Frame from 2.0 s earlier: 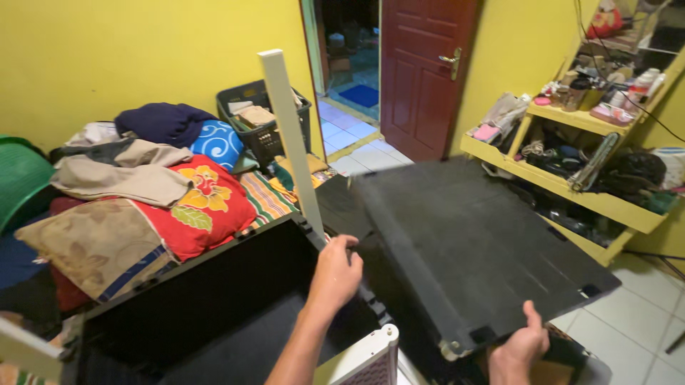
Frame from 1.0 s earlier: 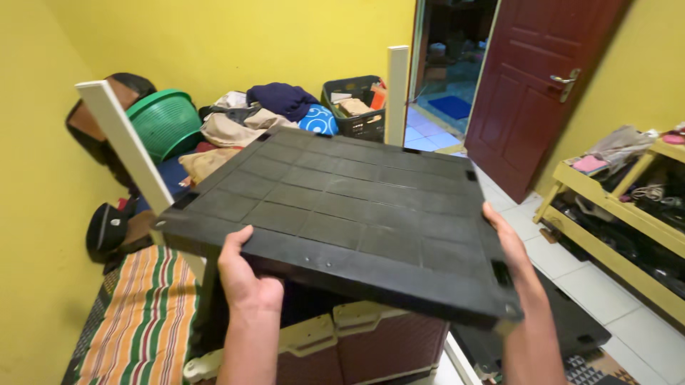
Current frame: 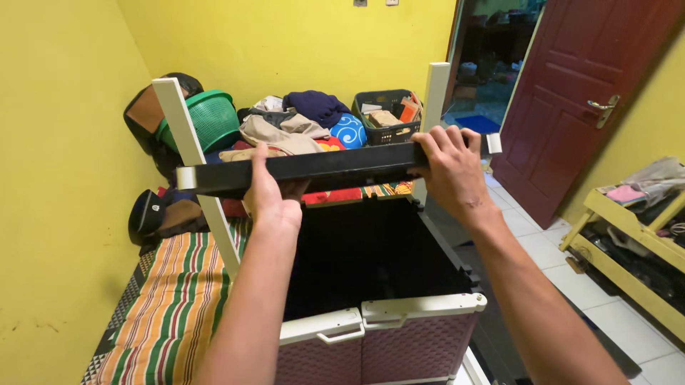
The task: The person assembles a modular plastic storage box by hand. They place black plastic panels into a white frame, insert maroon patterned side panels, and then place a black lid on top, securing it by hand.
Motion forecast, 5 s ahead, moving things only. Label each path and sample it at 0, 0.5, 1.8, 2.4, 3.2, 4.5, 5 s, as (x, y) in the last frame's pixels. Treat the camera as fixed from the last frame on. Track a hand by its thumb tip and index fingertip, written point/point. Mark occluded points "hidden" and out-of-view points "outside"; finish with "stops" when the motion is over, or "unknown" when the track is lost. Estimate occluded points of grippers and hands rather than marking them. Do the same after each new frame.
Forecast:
black plastic lid with grid pattern: (340, 168) (342, 173) (339, 241) (346, 237) (340, 239) (347, 239) (347, 235)
left hand: (260, 143)/(270, 154) (271, 147)/(281, 154) (283, 303)/(293, 305) (239, 279)/(232, 279) (216, 292)/(223, 291) (224, 298)/(225, 287) (227, 297)/(227, 288)
right hand: (419, 169)/(417, 141) (416, 177)/(415, 149) (423, 305)/(406, 265) (453, 238)/(462, 237) (466, 252)/(462, 242) (477, 256)/(469, 241) (477, 257)/(468, 242)

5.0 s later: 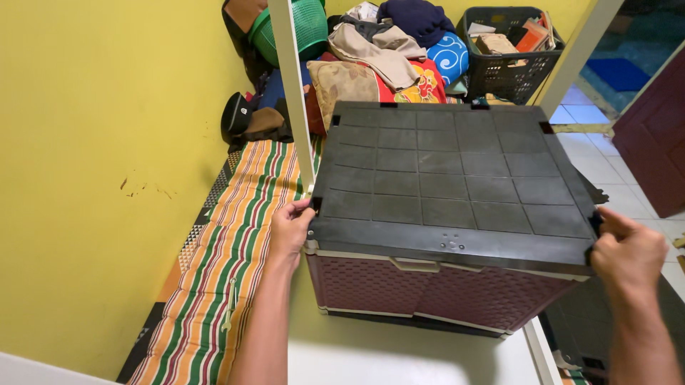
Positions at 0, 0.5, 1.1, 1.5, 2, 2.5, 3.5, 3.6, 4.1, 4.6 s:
black plastic lid with grid pattern: (447, 174) (448, 171) (450, 174) (447, 171) (449, 184) (453, 183) (453, 184) (454, 183) (456, 185) (461, 188)
left hand: (312, 209)/(312, 200) (315, 209)/(314, 199) (314, 206)/(315, 197) (309, 204)/(311, 198) (318, 206)/(319, 201) (321, 207)/(320, 200) (323, 205)/(307, 201) (323, 205)/(308, 202) (322, 208)/(319, 207) (339, 195)/(332, 190)
right hand: (608, 236)/(601, 214) (612, 232)/(602, 210) (612, 231)/(599, 215) (607, 224)/(593, 212) (615, 239)/(603, 223) (628, 242)/(612, 227) (625, 238)/(614, 223) (628, 242)/(615, 226) (624, 238)/(622, 229) (638, 254)/(621, 247)

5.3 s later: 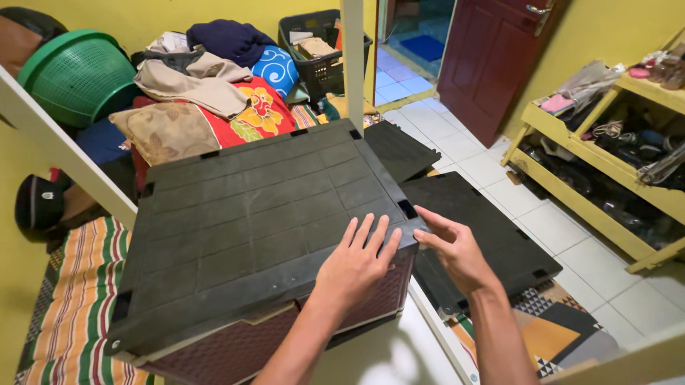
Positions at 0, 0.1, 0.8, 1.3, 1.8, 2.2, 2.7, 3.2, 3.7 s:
black plastic lid with grid pattern: (262, 225) (262, 221) (257, 224) (257, 223) (256, 220) (259, 220) (256, 218) (261, 203) (271, 197)
left hand: (386, 265)/(394, 230) (381, 257)/(393, 225) (381, 250)/(387, 225) (381, 253)/(388, 227) (390, 253)/(388, 227) (389, 255)/(387, 228) (393, 238)/(382, 229) (399, 196)/(401, 196) (397, 193)/(404, 196)
right hand: (417, 234)/(414, 208) (417, 232)/(414, 206) (404, 198)/(400, 201) (403, 207)/(400, 201) (402, 203)/(403, 198) (400, 202)/(405, 201) (403, 202)/(406, 209) (414, 219)/(404, 216) (410, 209)/(404, 213)

